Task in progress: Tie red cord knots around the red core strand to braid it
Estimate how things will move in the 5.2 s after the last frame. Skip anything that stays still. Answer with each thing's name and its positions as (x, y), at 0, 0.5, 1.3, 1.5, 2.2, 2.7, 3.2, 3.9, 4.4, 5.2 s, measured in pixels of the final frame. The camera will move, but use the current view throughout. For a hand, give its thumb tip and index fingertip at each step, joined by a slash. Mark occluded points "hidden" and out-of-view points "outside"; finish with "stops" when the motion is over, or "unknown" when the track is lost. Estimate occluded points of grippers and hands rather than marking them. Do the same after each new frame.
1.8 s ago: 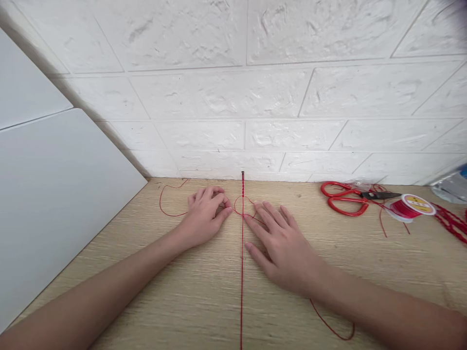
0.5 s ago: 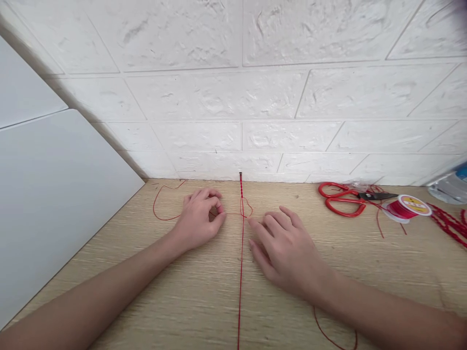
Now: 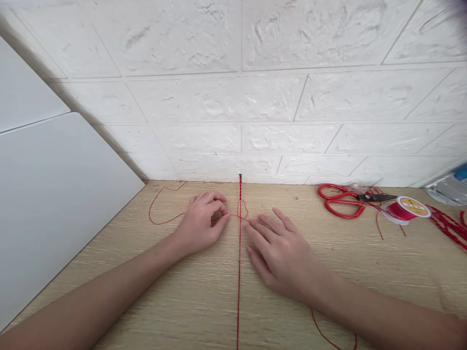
left hand: (227, 216)/(225, 219) (231, 217)/(230, 218) (227, 217)/(226, 221) (226, 214)/(224, 218) (219, 201)/(217, 206) (229, 207)/(231, 197) (236, 203)/(234, 207) (237, 202)/(238, 201) (236, 201)/(236, 203) (236, 201)/(234, 204)
right hand: (252, 249)/(243, 228) (252, 249)/(241, 225) (253, 246)/(244, 225) (253, 244)/(245, 223) (258, 233)/(258, 211) (255, 213)/(251, 201) (246, 206)/(248, 208) (247, 206)/(249, 210) (246, 202)/(248, 207) (245, 202)/(248, 206)

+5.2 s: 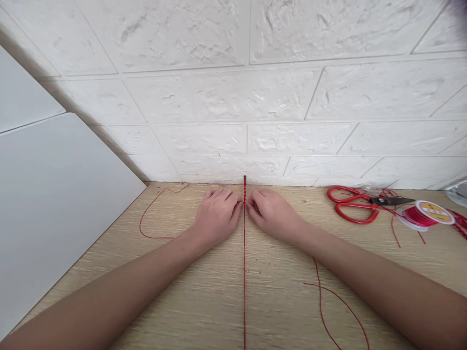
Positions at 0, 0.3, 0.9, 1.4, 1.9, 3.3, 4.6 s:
left hand: (241, 204)/(239, 207) (240, 204)/(237, 210) (238, 206)/(237, 215) (238, 207)/(234, 216) (241, 206)/(236, 213) (240, 207)/(232, 215) (242, 209)/(233, 219)

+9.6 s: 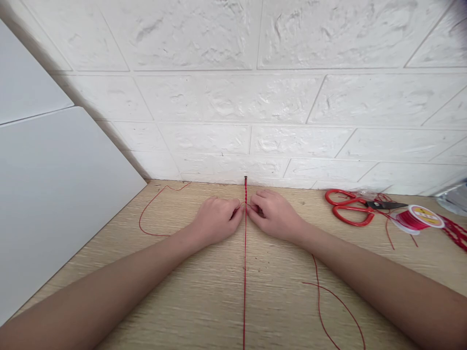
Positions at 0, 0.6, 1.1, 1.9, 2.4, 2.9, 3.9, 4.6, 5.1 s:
left hand: (242, 208)/(234, 218) (242, 207)/(234, 217) (243, 208)/(235, 217) (242, 209)/(234, 218) (242, 209)/(234, 218) (241, 209)/(234, 218) (244, 252)/(238, 260) (236, 231)/(248, 213) (231, 216)/(235, 216)
right hand: (251, 209)/(259, 215) (250, 210)/(258, 215) (251, 210)/(258, 216) (251, 210)/(258, 215) (251, 210)/(258, 215) (250, 208)/(258, 215) (249, 242)/(249, 251) (257, 231)/(246, 220) (274, 201)/(272, 189)

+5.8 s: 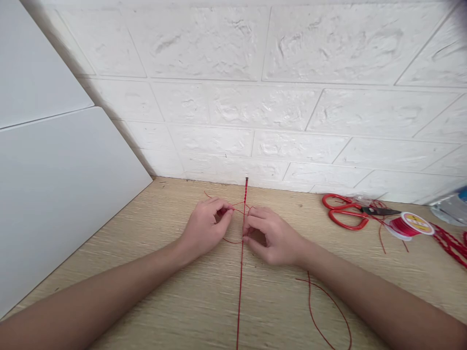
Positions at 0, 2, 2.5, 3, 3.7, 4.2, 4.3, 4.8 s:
right hand: (250, 239)/(247, 238) (372, 293)/(376, 302) (356, 186)/(360, 169) (350, 167)/(361, 154) (255, 249)/(251, 250) (250, 259)/(243, 259) (250, 258)/(243, 255) (251, 255)/(241, 249)

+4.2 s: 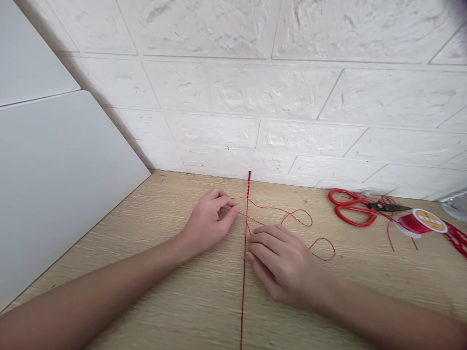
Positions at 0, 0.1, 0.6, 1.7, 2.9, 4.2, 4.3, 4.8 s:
left hand: (236, 207)/(237, 211) (236, 206)/(237, 208) (237, 209)/(239, 210) (241, 214)/(238, 217) (233, 198)/(232, 202) (234, 213)/(222, 224) (231, 203)/(218, 220) (229, 216)/(226, 214)
right hand: (253, 257)/(246, 257) (254, 256)/(246, 253) (254, 252)/(243, 246) (253, 255)/(243, 244) (253, 254)/(242, 244) (252, 255)/(239, 239) stops

